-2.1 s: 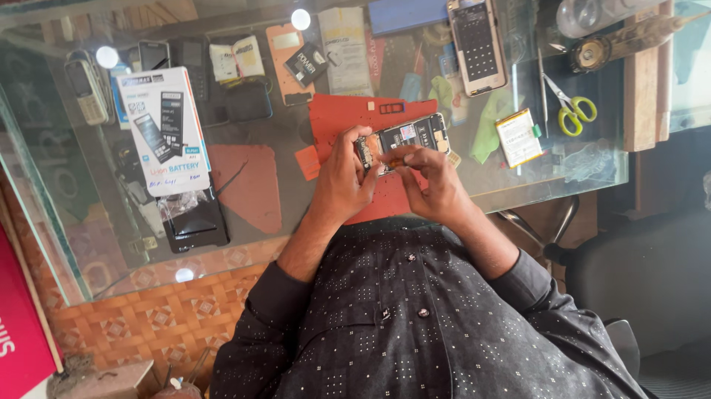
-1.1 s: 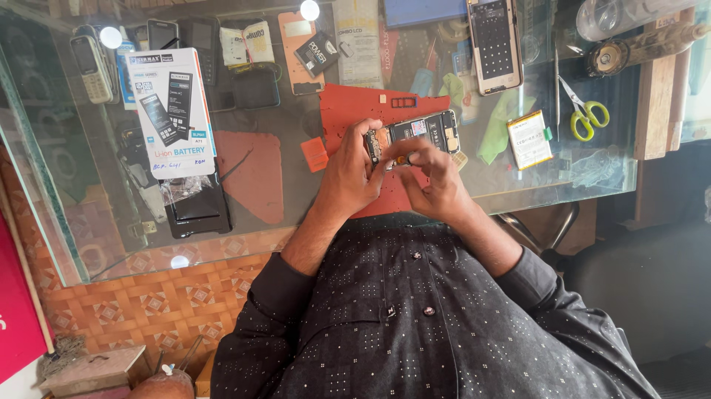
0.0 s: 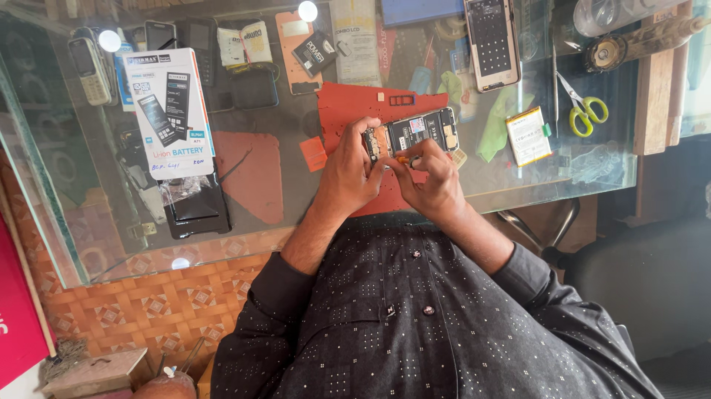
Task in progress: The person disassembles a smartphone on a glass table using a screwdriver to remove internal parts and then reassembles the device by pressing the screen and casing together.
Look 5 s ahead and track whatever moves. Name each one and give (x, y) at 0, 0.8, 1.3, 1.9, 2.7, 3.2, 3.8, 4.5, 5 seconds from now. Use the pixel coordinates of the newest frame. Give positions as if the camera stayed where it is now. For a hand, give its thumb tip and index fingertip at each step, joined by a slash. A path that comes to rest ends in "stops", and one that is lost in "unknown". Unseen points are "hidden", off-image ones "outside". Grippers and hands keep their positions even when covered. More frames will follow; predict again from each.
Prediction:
orange screwdriver: (402, 161) (401, 160) (399, 159) (477, 114) (414, 142) (401, 148) (396, 148) (419, 124) (420, 152)
left hand: (387, 157)/(372, 119) (383, 155)/(373, 119) (378, 154)/(371, 118) (391, 176)/(384, 146) (391, 171)/(379, 141) (389, 171)/(378, 139) (389, 171)/(380, 139) (388, 171)/(388, 139) (388, 170)/(388, 140)
right hand: (391, 157)/(420, 154) (408, 162)/(414, 159) (396, 162)/(419, 155) (463, 118)/(511, 101) (413, 150)/(437, 139) (396, 148)/(417, 147) (400, 158)/(413, 149) (411, 135)/(440, 120) (416, 158)/(441, 149)

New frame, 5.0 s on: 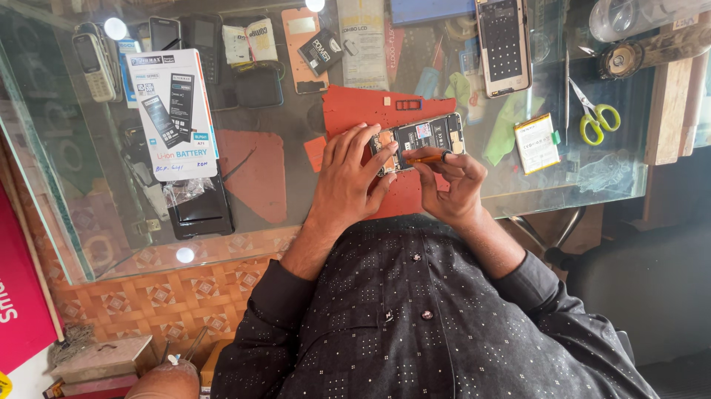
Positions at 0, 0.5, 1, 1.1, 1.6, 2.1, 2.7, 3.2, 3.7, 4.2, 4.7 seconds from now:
white smartphone with exposed battery: (418, 143) (417, 143) (419, 142) (419, 143) (418, 149) (414, 153) (383, 188) (393, 197) (396, 197) (399, 191) (394, 162)
orange screwdriver: (424, 160) (421, 166) (404, 169) (410, 166) (507, 119) (494, 142) stops
left hand: (392, 175)/(392, 146) (392, 174)/(393, 145) (392, 174)/(394, 144) (391, 174)/(394, 143) (393, 182)/(388, 133) (395, 182)/(368, 133) (378, 161)/(370, 152) (397, 171)/(382, 164) (403, 171)/(385, 163) (404, 161)/(392, 155) (348, 131)/(379, 119)
right hand: (421, 164)/(445, 157) (405, 165)/(434, 161) (399, 179)/(416, 171) (401, 167)/(422, 161) (499, 131)/(520, 102) (446, 165)/(441, 143) (422, 185)/(420, 184) (415, 187)/(417, 195) (418, 185)/(424, 196) (422, 176)/(426, 187) (406, 207)/(406, 160)

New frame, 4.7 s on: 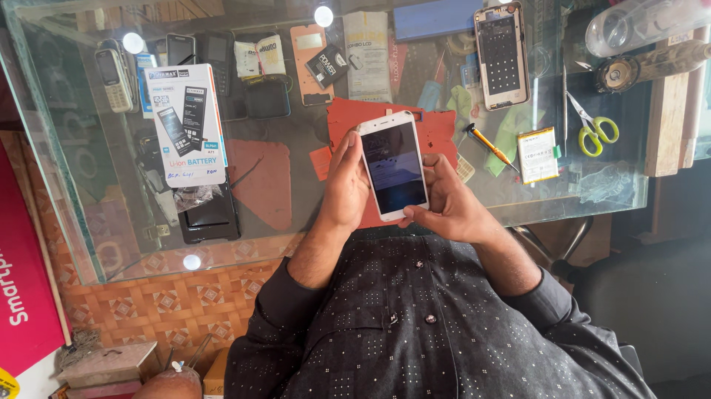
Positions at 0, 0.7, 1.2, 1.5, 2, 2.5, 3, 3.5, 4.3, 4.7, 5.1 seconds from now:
white smartphone with exposed battery: (394, 166) (397, 166) (392, 195) stops
left hand: (350, 136)/(381, 125) (366, 141)/(385, 125) (396, 161)/(381, 151) (401, 162)/(380, 153) (403, 164)/(381, 156) (405, 163)/(385, 159) (405, 163)/(383, 159) (404, 164)/(384, 159) (400, 165)/(376, 160) stops
right hand: (406, 209)/(406, 164) (418, 187)/(413, 165) (420, 184)/(418, 189) (414, 189)/(419, 196) stops

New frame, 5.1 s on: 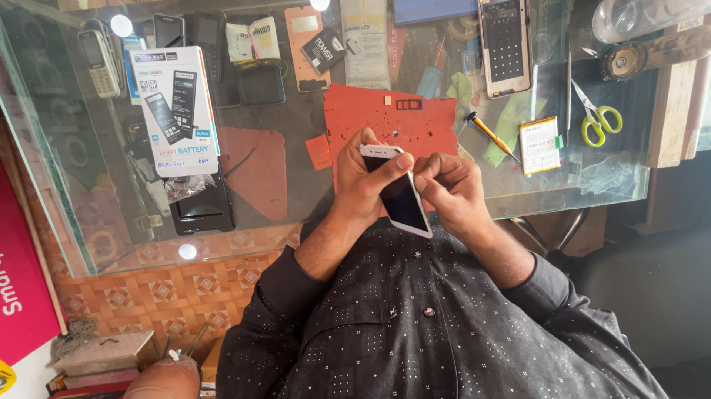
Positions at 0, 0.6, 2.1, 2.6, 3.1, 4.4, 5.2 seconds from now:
white smartphone with exposed battery: (397, 191) (398, 174) (410, 164) stops
black SIM tray: (409, 104) (409, 104) (424, 102) (423, 126) (424, 135) (434, 148) (479, 207)
small white SIM card: (388, 100) (388, 100) hidden hidden hidden (475, 149) (506, 200)
left hand: (406, 159)/(379, 155) (387, 181)/(370, 155) (396, 95)/(384, 95) (424, 131)/(423, 132) (413, 123)/(426, 129) (424, 157)/(419, 135) (458, 240)/(446, 197)
right hand: (419, 181)/(426, 191) (415, 186)/(422, 174) (429, 106)/(434, 102) (432, 137)/(433, 126) (437, 138)/(442, 128) (474, 156)/(477, 141) (500, 206)/(502, 201)

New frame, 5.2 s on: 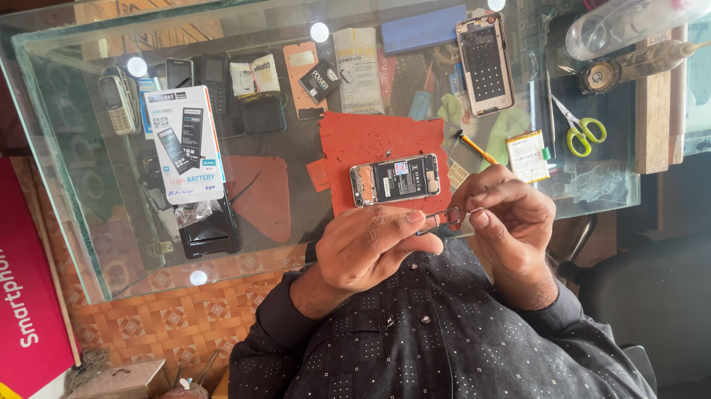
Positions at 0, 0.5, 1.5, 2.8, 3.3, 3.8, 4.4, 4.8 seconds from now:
orange screwdriver: (480, 152) (480, 152) (480, 152) (480, 152) (492, 140) (522, 128) (575, 105) (575, 105)
rose-gold phone back cover: (485, 64) (485, 64) (485, 64) (485, 64) (485, 64) (485, 64) (486, 69) (482, 84)
black SIM tray: (440, 218) (443, 220) (448, 200) (328, 157) (304, 155) (275, 155) (279, 147) (278, 150)
small white SIM card: (475, 211) (471, 227) (454, 195) hidden hidden hidden hidden hidden
left hand: (438, 249)/(420, 211) (438, 245)/(423, 211) (445, 212)/(437, 191) (339, 148)/(335, 145) (319, 146)/(314, 144) (281, 152)/(278, 148) (285, 149)/(277, 130) (284, 144)/(268, 127)
right hand: (477, 217)/(479, 211) (477, 225)/(480, 222) (459, 195)/(464, 190) (412, 202)/(418, 156) (473, 154)/(475, 143) (487, 109)/(505, 86) (473, 99)/(523, 55) (468, 114)/(506, 74)

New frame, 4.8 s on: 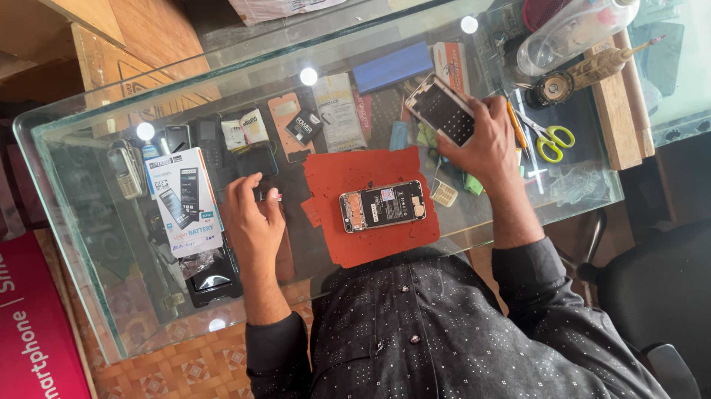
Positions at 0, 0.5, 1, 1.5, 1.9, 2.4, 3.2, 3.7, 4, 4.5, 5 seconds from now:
rose-gold phone back cover: (447, 112) (404, 190) (416, 233) (417, 227) (419, 230) (423, 229) (422, 240) (422, 239) (402, 172) (421, 138) (416, 139)
left hand: (275, 189)/(259, 176) (369, 239)/(335, 156) (413, 279)/(374, 179) (425, 272)/(381, 181) (430, 277)/(390, 185) (430, 279)/(395, 186) (404, 309)/(350, 192) (405, 300)/(352, 189) (317, 200)/(293, 163) (280, 200)/(269, 185) (279, 200)/(272, 200)
right hand: (442, 139)/(470, 98) (420, 226)/(416, 164) (426, 205)/(419, 186) (416, 197)/(413, 188) (416, 200)/(411, 189) (421, 201)/(418, 191) (512, 302)/(443, 195) (491, 282)/(438, 195) (428, 181)/(425, 151) (449, 148)/(454, 132) (439, 150)/(448, 130)

